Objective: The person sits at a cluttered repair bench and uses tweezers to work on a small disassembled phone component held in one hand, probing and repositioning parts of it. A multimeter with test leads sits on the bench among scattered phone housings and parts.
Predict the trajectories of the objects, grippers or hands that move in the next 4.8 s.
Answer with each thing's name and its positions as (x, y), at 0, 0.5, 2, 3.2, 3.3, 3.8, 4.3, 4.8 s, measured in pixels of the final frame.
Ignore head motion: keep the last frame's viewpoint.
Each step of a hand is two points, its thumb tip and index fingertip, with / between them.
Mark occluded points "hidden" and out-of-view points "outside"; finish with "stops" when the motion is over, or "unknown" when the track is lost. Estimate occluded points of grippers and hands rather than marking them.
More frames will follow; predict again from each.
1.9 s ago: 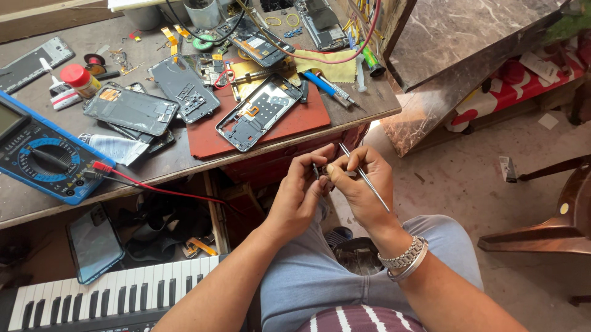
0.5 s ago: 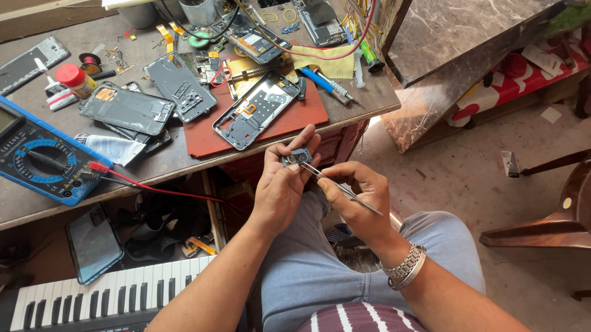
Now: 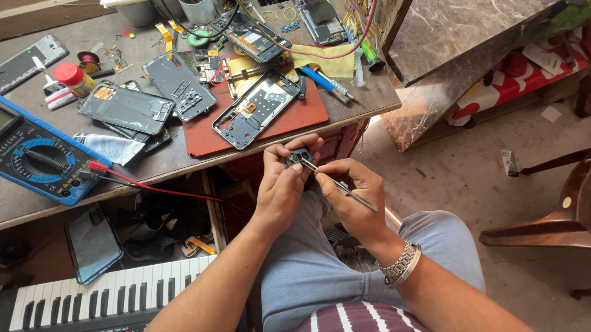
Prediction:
metal tweezers: (339, 185) (326, 194) (319, 195) (335, 186) (337, 185) (330, 191) (345, 177) (328, 192)
right hand: (321, 177)/(321, 170) (309, 183)/(312, 176) (304, 185)/(308, 177) (314, 177)/(315, 171) (317, 175)/(317, 169) (311, 181)/(315, 176) (326, 173)/(327, 166) (310, 182)/(314, 177)

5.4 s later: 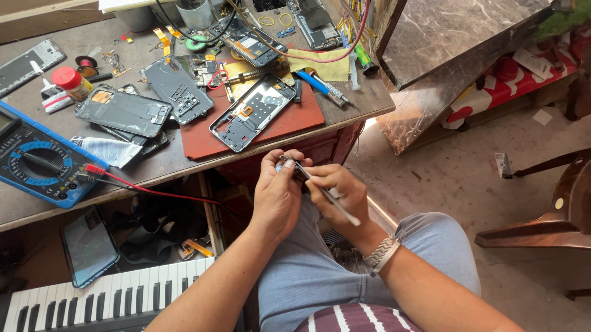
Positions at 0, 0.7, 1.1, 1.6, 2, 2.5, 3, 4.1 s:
small dark phone camera bezel: (287, 165) (303, 173) (319, 172) (320, 171) (325, 178) (329, 173) (332, 169) (290, 158)
metal tweezers: (328, 195) (342, 178) (362, 172) (406, 168) (395, 175) (409, 192) hidden hidden
left hand: (290, 162)/(284, 151) (308, 176)/(305, 152) (321, 178)/(324, 159) (317, 173)/(324, 154) (329, 187)/(331, 165) (322, 186)/(325, 167) (334, 171)/(329, 145) (278, 150)/(294, 135)
right hand: (309, 185)/(313, 179) (317, 174)/(325, 171) (333, 169)/(344, 168) (374, 152)/(385, 151) (366, 167)/(376, 169) (380, 178)/(368, 169) (383, 195)/(372, 186) (335, 92)/(338, 79)

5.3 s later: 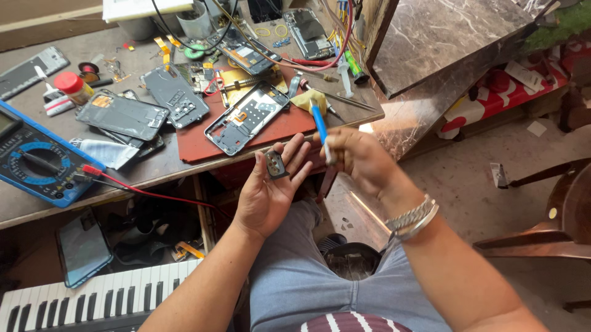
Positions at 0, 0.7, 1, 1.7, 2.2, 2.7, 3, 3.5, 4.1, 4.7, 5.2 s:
small dark phone camera bezel: (275, 164) (278, 165) (278, 165) (282, 166) (278, 168) (300, 186) (283, 178) (283, 179) (293, 185) (307, 195) (304, 192)
blue-handled pry tool: (320, 126) (363, 81) (357, 100) (354, 127) (350, 150) (348, 161) (344, 166) (371, 138) (372, 141) (372, 141) (367, 153)
yellow cleaning cloth: (309, 101) (324, 90) (323, 91) (326, 94) (333, 92) stops
left hand: (257, 151)/(282, 145) (260, 152)/(286, 145) (261, 152)/(286, 146) (265, 153)/(291, 147) (260, 156)/(285, 150) (290, 175)/(312, 177) (266, 162)/(293, 165) (266, 165)/(294, 171) (281, 171)/(303, 180) (301, 184)/(322, 192) (315, 194)/(330, 200)
right hand: (333, 138)/(319, 136) (368, 72)/(357, 83) (363, 102)/(355, 101) (341, 131)/(325, 101) (348, 154)/(350, 141) (352, 160)/(358, 154) (350, 167)/(356, 159) (372, 145)/(379, 140) (367, 149)/(378, 143) (376, 143)/(384, 138) (377, 150)/(381, 146)

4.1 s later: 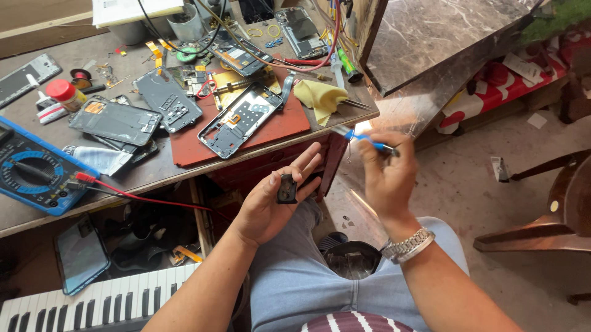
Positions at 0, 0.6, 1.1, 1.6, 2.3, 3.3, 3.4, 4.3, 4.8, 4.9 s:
small dark phone camera bezel: (286, 188) (301, 197) (297, 195) (294, 192) (285, 170) (283, 166) (283, 168) (280, 164) (274, 168) (273, 168)
metal tweezers: (354, 103) (354, 103) (354, 103) (354, 103) (354, 103) (354, 103) (354, 103) (343, 92) (370, 96) (377, 96)
blue-handled pry tool: (365, 141) (365, 141) (360, 153) (373, 141) (371, 176) (300, 95) stops
left hand: (274, 175)/(297, 183) (295, 186)/(316, 194) (309, 196)/(325, 201) (285, 178)/(310, 186) (264, 161)/(293, 150) (262, 156)/(295, 145) (263, 157)/(295, 146) (261, 160)/(282, 148) (255, 161)/(276, 152) (255, 162)/(276, 152)
right hand: (361, 149)/(371, 143) (369, 142)/(378, 137) (370, 150)/(375, 145) (373, 145)/(379, 138) (378, 151)/(363, 156) (304, 104)/(302, 94) (302, 103)/(299, 93) (357, 97)/(354, 91) (368, 100)/(367, 92) (371, 110)/(364, 101)

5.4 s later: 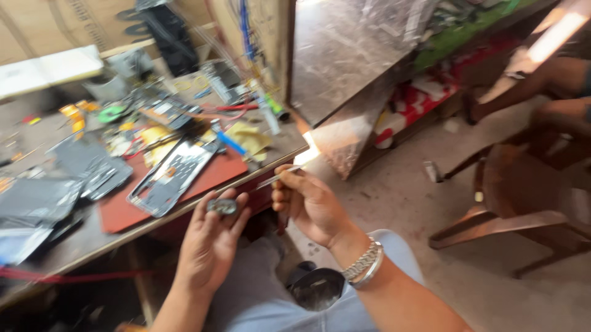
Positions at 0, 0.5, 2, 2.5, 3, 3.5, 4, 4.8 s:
small dark phone camera bezel: (223, 207) (227, 205) (232, 208) (225, 206) (225, 205) (227, 205) (231, 202) (240, 202)
metal tweezers: (279, 177) (279, 207) (276, 201) (268, 220) (270, 222) (273, 211) (271, 244) (287, 265)
left hand: (210, 213)/(215, 194) (214, 213)/(220, 187) (229, 216)/(223, 198) (223, 213)/(218, 197) (219, 212)/(216, 195) (223, 210)/(222, 193) (226, 208)/(225, 191) (231, 207)/(234, 189)
right hand: (289, 175)/(281, 173) (268, 206)/(260, 200) (254, 209)/(252, 207) (246, 214)/(246, 209) (251, 215)/(249, 208) (252, 211)/(249, 208) (251, 220)/(255, 213) (259, 231)/(264, 222)

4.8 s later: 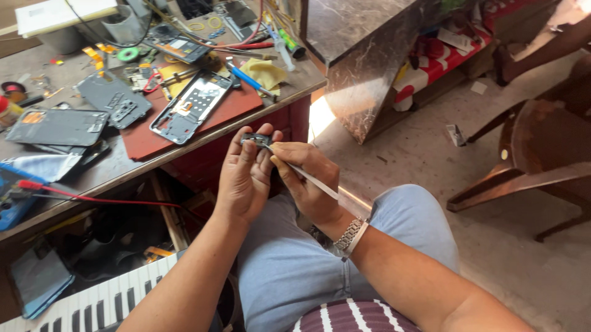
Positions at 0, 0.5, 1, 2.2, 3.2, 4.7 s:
metal tweezers: (303, 172) (304, 176) (306, 175) (472, 109) (382, 123) hidden
right hand: (275, 159)/(279, 149) (278, 163)/(281, 154) (281, 164)/(284, 154) (436, 123)/(423, 115) (352, 134)/(368, 139) (291, 165)/(289, 172)

